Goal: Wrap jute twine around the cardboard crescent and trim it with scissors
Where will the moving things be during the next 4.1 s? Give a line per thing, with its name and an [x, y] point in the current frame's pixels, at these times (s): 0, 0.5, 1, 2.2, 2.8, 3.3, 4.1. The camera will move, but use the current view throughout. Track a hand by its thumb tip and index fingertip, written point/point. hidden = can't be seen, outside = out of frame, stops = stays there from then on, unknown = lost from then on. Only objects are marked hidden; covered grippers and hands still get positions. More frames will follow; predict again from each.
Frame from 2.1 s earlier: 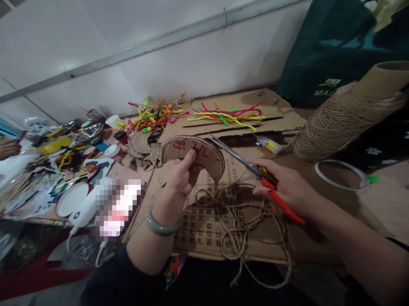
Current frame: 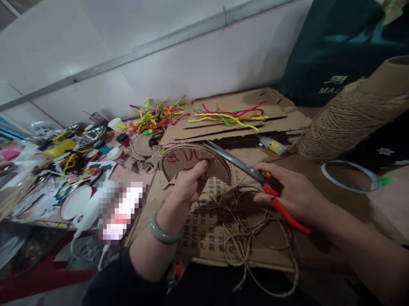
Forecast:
twine-edged cardboard crescent: [194, 156] [193, 156] [195, 152] [212, 157] [232, 160] [237, 164] [240, 164]
red and yellow handled scissors: [261, 178] [263, 180] [263, 168] [245, 193] stops
left hand: [208, 160]/[203, 159] [210, 158]/[204, 158] [210, 156]/[204, 159] [226, 172]/[226, 170] [222, 162]/[223, 165] [225, 164]/[226, 170] [213, 152]/[214, 157]
right hand: [251, 192]/[248, 172] [250, 195]/[247, 173] [255, 180]/[255, 164] [244, 164]/[241, 158] [241, 162]/[242, 163] [240, 168]/[242, 164] [243, 163]/[245, 159]

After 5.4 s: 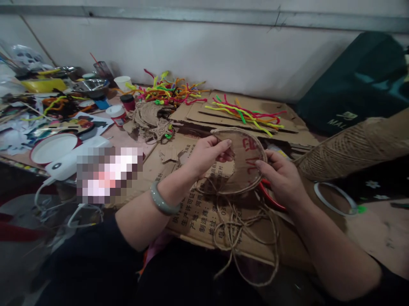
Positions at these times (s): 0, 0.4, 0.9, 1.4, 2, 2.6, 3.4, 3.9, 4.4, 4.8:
twine-edged cardboard crescent: [247, 164] [237, 176] [261, 145] [249, 149] [228, 139] [223, 137] [238, 139] [247, 182] [279, 181] [277, 182]
red and yellow handled scissors: [262, 183] [262, 183] [262, 183] [262, 183] [262, 183] [261, 171] [319, 152] [314, 165] [296, 165] [283, 170]
left hand: [231, 141]/[230, 150] [240, 141]/[232, 148] [236, 163]/[240, 155] [236, 149]/[235, 147] [239, 146]/[237, 142] [237, 145]/[230, 136] [251, 153]/[245, 150] [242, 151]/[233, 151] [245, 150]/[239, 145] [243, 150]/[236, 149]
right hand: [252, 161]/[254, 158] [245, 170]/[246, 167] [273, 150]/[278, 148] [282, 148]/[285, 147] [251, 165]/[251, 161] [273, 186]/[263, 172] [275, 168]/[278, 153] [283, 185]/[281, 167] [280, 182]/[269, 163] [270, 187]/[262, 170]

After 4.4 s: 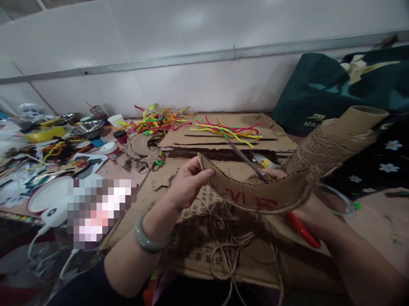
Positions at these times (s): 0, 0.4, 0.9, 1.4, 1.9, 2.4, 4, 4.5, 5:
red and yellow handled scissors: [267, 178] [258, 183] [255, 185] stops
right hand: [263, 193]/[251, 175] [255, 200]/[248, 182] [259, 197]/[250, 181] [260, 196]/[250, 181] [256, 198]/[250, 179] [260, 194]/[250, 181] [257, 197]/[247, 182] stops

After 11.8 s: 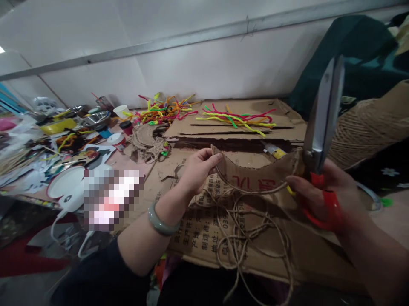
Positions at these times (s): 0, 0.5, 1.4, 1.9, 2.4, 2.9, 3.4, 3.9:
twine-edged cardboard crescent: [252, 178] [253, 178] [257, 176] [233, 177] [233, 158] [228, 145] [200, 135] [184, 124]
red and yellow handled scissors: [314, 158] [311, 160] hidden hidden hidden [314, 147] [292, 157] [282, 179]
left hand: [226, 153]/[217, 158] [225, 155]/[223, 152] [232, 161]/[230, 162] [222, 159]/[220, 161] [235, 160]/[234, 157] [257, 179]/[255, 170] [234, 163]/[233, 156] [219, 158]/[219, 150]

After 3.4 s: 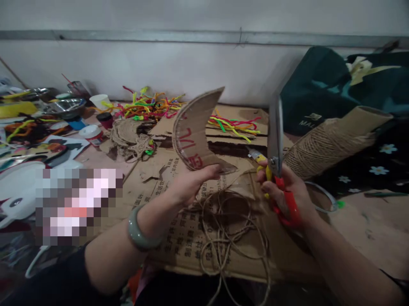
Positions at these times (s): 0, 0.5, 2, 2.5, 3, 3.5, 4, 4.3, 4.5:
twine-edged cardboard crescent: [190, 136] [175, 123] [167, 115] [169, 116] [167, 116] [164, 114] stops
red and yellow handled scissors: [275, 163] [265, 183] [256, 188] stops
left hand: [224, 167]/[222, 159] [210, 161]/[209, 152] [206, 166]/[204, 156] [208, 168]/[203, 159] [208, 167]/[205, 157] [206, 164]/[202, 156] stops
right hand: [257, 182]/[260, 166] [256, 200]/[249, 175] [253, 207]/[247, 180] stops

